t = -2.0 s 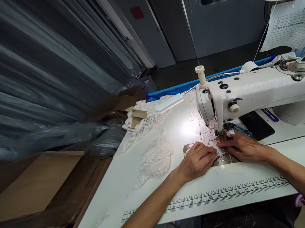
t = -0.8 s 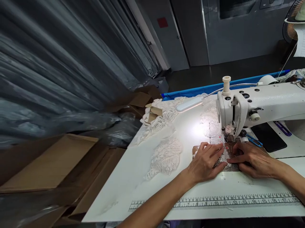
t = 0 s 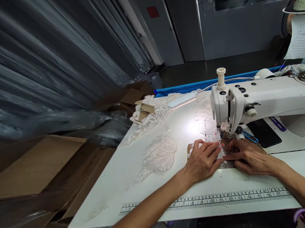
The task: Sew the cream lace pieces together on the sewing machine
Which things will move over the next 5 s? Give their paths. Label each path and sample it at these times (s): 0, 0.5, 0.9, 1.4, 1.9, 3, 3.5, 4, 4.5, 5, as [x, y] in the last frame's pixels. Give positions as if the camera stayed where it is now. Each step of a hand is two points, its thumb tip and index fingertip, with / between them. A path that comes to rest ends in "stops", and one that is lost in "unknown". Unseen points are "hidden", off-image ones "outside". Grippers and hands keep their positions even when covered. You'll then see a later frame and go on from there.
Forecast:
cream lace piece: [211, 139] [210, 133] [210, 132] [210, 131] [210, 131] [208, 129] [209, 129] [208, 128] [209, 128] [208, 126]
left hand: [223, 158]/[223, 150] [220, 149]/[220, 142] [218, 147]/[221, 140] [218, 147]/[221, 139] [218, 148]/[222, 140] [218, 146]/[220, 142] [218, 145]/[220, 141] [220, 141]/[219, 137] [218, 145]/[220, 145] [215, 138]/[218, 140]
right hand: [235, 158]/[221, 160] [231, 153]/[220, 150] [230, 152]/[219, 149] [230, 151]/[219, 149] [230, 151]/[219, 149] [230, 153]/[220, 148] [229, 152]/[220, 147] [231, 146]/[225, 142] [233, 143]/[230, 145] [228, 149]/[220, 144]

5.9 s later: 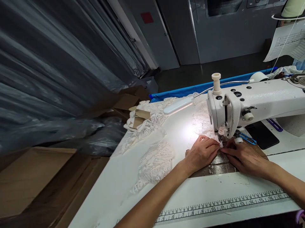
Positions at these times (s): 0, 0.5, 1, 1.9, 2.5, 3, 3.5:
right hand: [229, 154]/[220, 152] [233, 143]/[228, 144] [231, 149]/[221, 146] [230, 151]/[220, 147] [228, 149]/[221, 144] [229, 147]/[224, 145] [231, 142]/[230, 144]

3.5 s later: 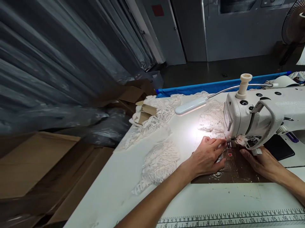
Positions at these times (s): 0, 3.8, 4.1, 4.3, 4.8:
cream lace piece: [213, 132] [217, 121] stops
cream lace piece: hidden [240, 195] [222, 185] [218, 163] [220, 163]
left hand: [226, 157]/[226, 149] [241, 195]/[248, 196] [216, 157]/[219, 155] [208, 142]/[210, 142] [215, 140]/[223, 139]
right hand: [242, 149]/[240, 151] [241, 207]/[231, 179] [234, 177]/[237, 178] [232, 153]/[237, 159] [236, 152]/[238, 156]

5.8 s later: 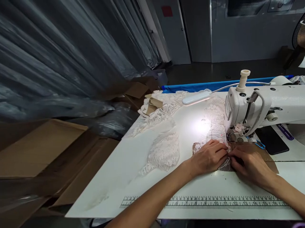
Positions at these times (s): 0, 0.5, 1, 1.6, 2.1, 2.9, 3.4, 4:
left hand: [228, 155]/[227, 155] [227, 155]/[230, 155] [227, 153]/[229, 155] [228, 154]/[228, 158] [227, 154]/[230, 154] [226, 154]/[229, 153] [227, 153]/[228, 146] [226, 152]/[227, 145]
right hand: [234, 156]/[229, 157] [237, 150]/[228, 145] [236, 151]/[227, 146] [236, 151]/[226, 146] [239, 150]/[230, 145] [240, 158]/[228, 154] stops

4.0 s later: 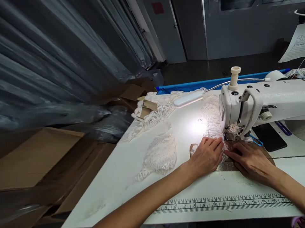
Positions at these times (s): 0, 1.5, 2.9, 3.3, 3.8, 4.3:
cream lace piece: [213, 136] [213, 131] [212, 129] stops
left hand: [223, 152]/[224, 144] [223, 149]/[227, 142] [222, 145]/[224, 140] [223, 143]/[223, 138] [223, 143]/[224, 144] [222, 142]/[225, 144]
right hand: [237, 157]/[226, 152] [233, 155]/[224, 150] [233, 152]/[224, 144] [237, 147]/[231, 145] [237, 143]/[238, 147] [235, 142]/[234, 143]

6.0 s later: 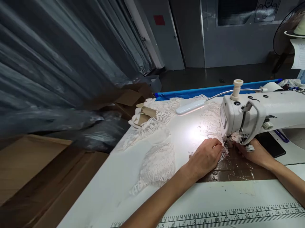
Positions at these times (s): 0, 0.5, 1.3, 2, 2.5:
left hand: [222, 148]/[223, 151] [225, 150]/[226, 152] [224, 150]/[224, 152] [225, 156]/[224, 154] [223, 156]/[223, 154]
right hand: [238, 146]/[239, 149] [240, 147]/[239, 151] [239, 146]/[239, 151] [236, 157]/[227, 154] [235, 158]/[225, 154]

